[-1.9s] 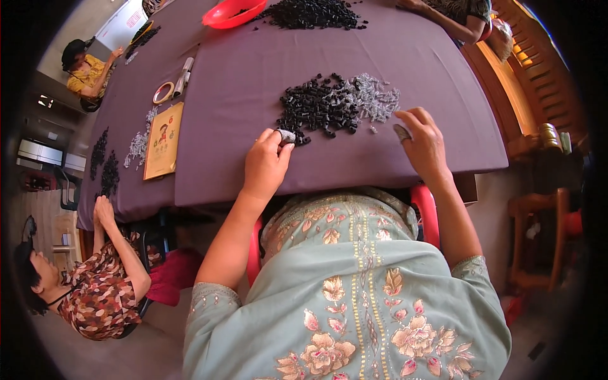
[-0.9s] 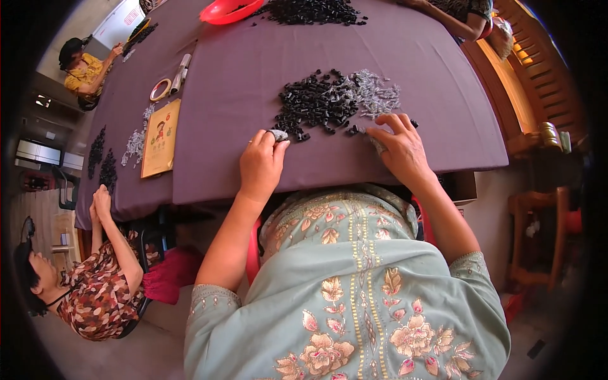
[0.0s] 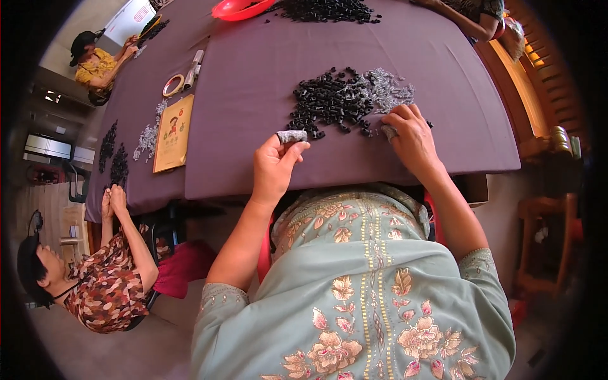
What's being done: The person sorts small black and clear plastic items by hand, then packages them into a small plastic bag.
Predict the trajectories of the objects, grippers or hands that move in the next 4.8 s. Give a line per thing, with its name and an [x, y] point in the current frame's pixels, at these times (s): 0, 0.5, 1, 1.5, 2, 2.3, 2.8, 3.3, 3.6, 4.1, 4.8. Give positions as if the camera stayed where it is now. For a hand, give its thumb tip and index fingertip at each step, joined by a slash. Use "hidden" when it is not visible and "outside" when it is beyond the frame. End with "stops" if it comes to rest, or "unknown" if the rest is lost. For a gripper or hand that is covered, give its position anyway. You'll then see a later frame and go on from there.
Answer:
small black plastic piece: [305, 142] [322, 148] [329, 154] [349, 154] [354, 165] [357, 166] [358, 172] [344, 171] [301, 149] [303, 150] [336, 155]
left hand: [302, 144]/[301, 138] [320, 153]/[323, 142] [328, 158]/[332, 152] [341, 156]/[344, 149] [352, 169]/[353, 161] [354, 170]/[355, 164] [354, 178]/[358, 170] [340, 176]/[343, 170] [301, 153]/[304, 148] [304, 152]/[306, 148] [335, 160]/[338, 154]
right hand: [397, 135]/[386, 120] [393, 131]/[386, 122] [395, 133]/[390, 121] [363, 161]/[356, 149] [374, 167]/[364, 156] [381, 169]/[370, 159] [378, 172]/[369, 166] [357, 167]/[354, 162] [336, 135]/[321, 127] [347, 137]/[330, 126] [370, 157]/[351, 141]

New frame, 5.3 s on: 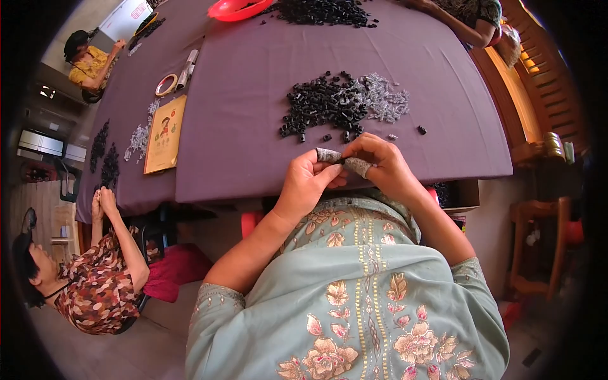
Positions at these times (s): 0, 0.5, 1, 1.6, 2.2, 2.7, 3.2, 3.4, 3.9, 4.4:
right hand: [356, 165]/[348, 156] [353, 165]/[350, 160] [357, 165]/[353, 158] [358, 161]/[354, 153] [362, 165]/[353, 152] [367, 169]/[351, 153] [357, 170]/[343, 131] [353, 167]/[340, 134] [351, 172]/[339, 141] [347, 168]/[339, 143]

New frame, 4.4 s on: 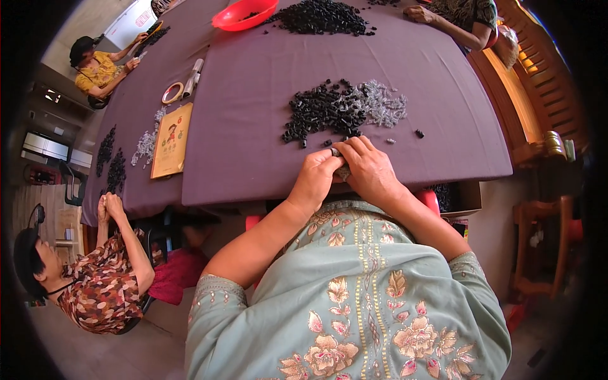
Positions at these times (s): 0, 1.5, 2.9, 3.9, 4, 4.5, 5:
small black plastic piece: hidden hidden [297, 151] [321, 155] [333, 160] [342, 163] [331, 158]
left hand: [339, 156]/[349, 159] [345, 163]/[350, 164] [297, 155]/[292, 150] [317, 155]/[319, 154] [329, 161]/[334, 158] [339, 167]/[342, 164] [329, 159]/[334, 158]
right hand: [347, 172]/[338, 148] [345, 172]/[341, 153] [383, 155]/[371, 139] [358, 160]/[353, 152] [349, 162]/[345, 155] [353, 170]/[347, 161] [350, 177]/[333, 157]

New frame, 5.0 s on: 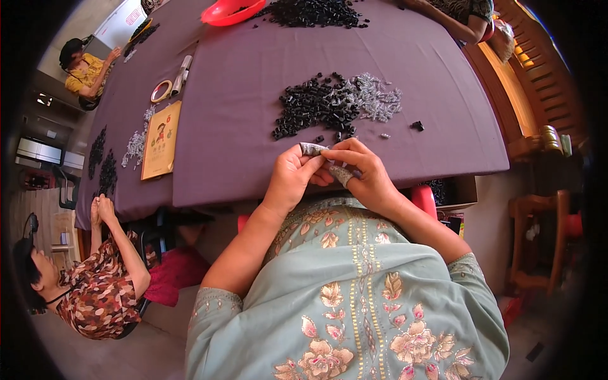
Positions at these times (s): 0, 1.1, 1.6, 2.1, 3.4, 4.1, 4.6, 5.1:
small black plastic piece: [324, 155] [328, 154] [329, 158] [304, 143] [273, 141] [274, 142] [287, 126] [278, 137]
left hand: [322, 156]/[326, 154] [326, 158]/[329, 151] [328, 162]/[331, 151] [303, 146]/[304, 140] [272, 145]/[272, 137] [274, 145]/[274, 138] [288, 129]/[286, 117] [279, 142]/[278, 130]
right hand: [344, 174]/[326, 154] [379, 128]/[366, 115] [376, 131]/[368, 117] [335, 143]/[322, 132] [306, 129]/[295, 114] [360, 163]/[340, 145] [363, 163]/[350, 147] [341, 159]/[333, 147]

